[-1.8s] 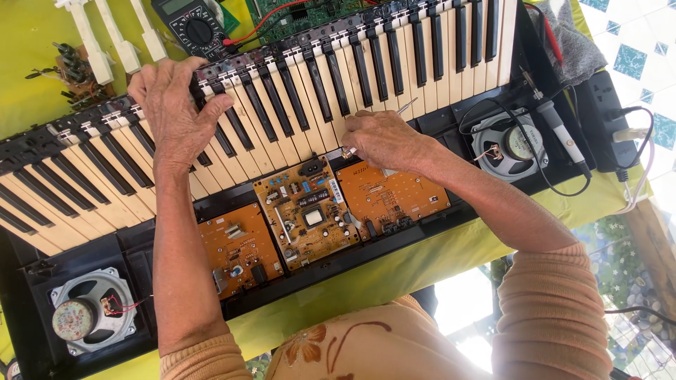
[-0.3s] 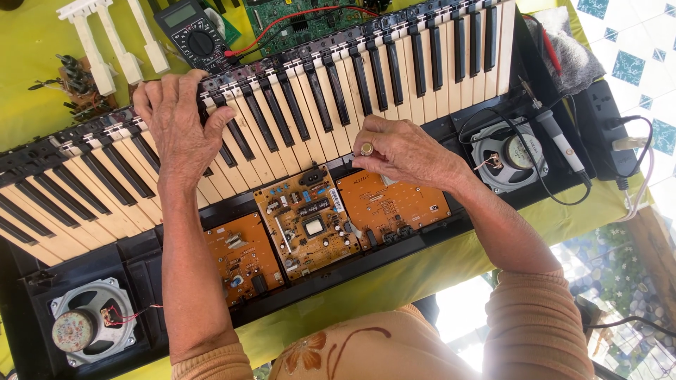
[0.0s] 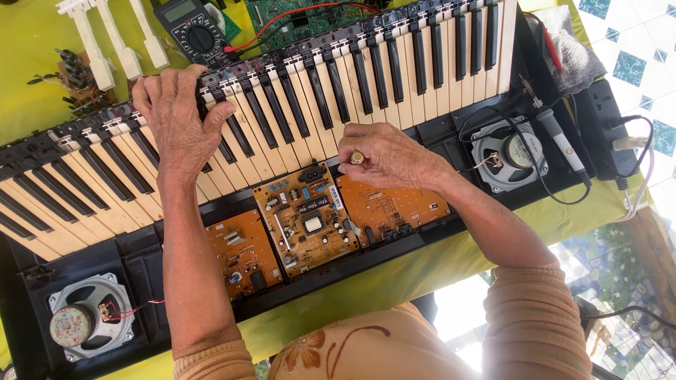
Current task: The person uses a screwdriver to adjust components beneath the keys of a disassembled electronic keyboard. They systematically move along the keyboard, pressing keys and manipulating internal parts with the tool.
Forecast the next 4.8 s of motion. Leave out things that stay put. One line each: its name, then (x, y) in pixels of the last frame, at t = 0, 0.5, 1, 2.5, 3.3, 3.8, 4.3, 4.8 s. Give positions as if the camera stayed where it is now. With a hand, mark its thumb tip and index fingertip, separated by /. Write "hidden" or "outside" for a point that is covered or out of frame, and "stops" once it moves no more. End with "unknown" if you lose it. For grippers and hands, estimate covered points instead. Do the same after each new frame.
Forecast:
screwdriver with brass-colored end cap: (357, 158) (386, 135) (382, 138) (393, 133) (392, 133) (383, 141) (391, 135) (389, 140)
right hand: (345, 164)/(351, 170) (354, 125)/(383, 146) (351, 131)/(375, 147) (359, 128)/(378, 145) (357, 129)/(380, 145) (348, 140)/(362, 154) (356, 129)/(377, 144) (351, 137)/(367, 148)

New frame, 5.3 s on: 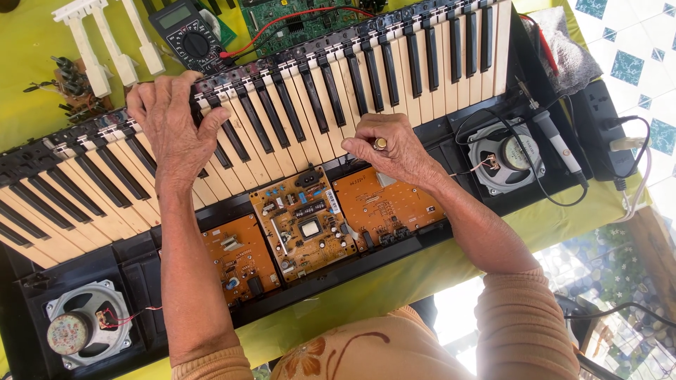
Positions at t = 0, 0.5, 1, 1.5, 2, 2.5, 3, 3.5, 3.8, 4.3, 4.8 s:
right hand: (344, 142)/(360, 152) (346, 137)/(366, 155) (347, 139)/(369, 153) (351, 134)/(375, 153) (344, 143)/(361, 158) (350, 133)/(365, 152) (349, 137)/(369, 154) (348, 140)/(364, 155) (350, 132)/(367, 152) (354, 129)/(372, 150) (354, 130)/(378, 149)

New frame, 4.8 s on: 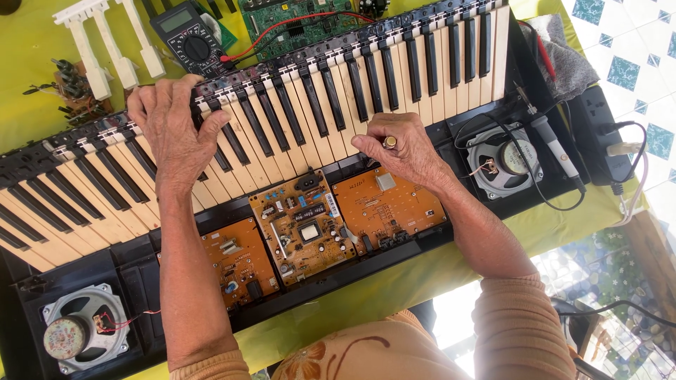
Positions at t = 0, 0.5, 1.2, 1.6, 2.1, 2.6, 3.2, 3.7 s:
right hand: (354, 134)/(377, 153) (345, 143)/(364, 162) (345, 139)/(361, 159) (349, 134)/(363, 156) (347, 144)/(370, 158) (347, 137)/(364, 158) (345, 140)/(366, 158) (357, 135)/(375, 153)

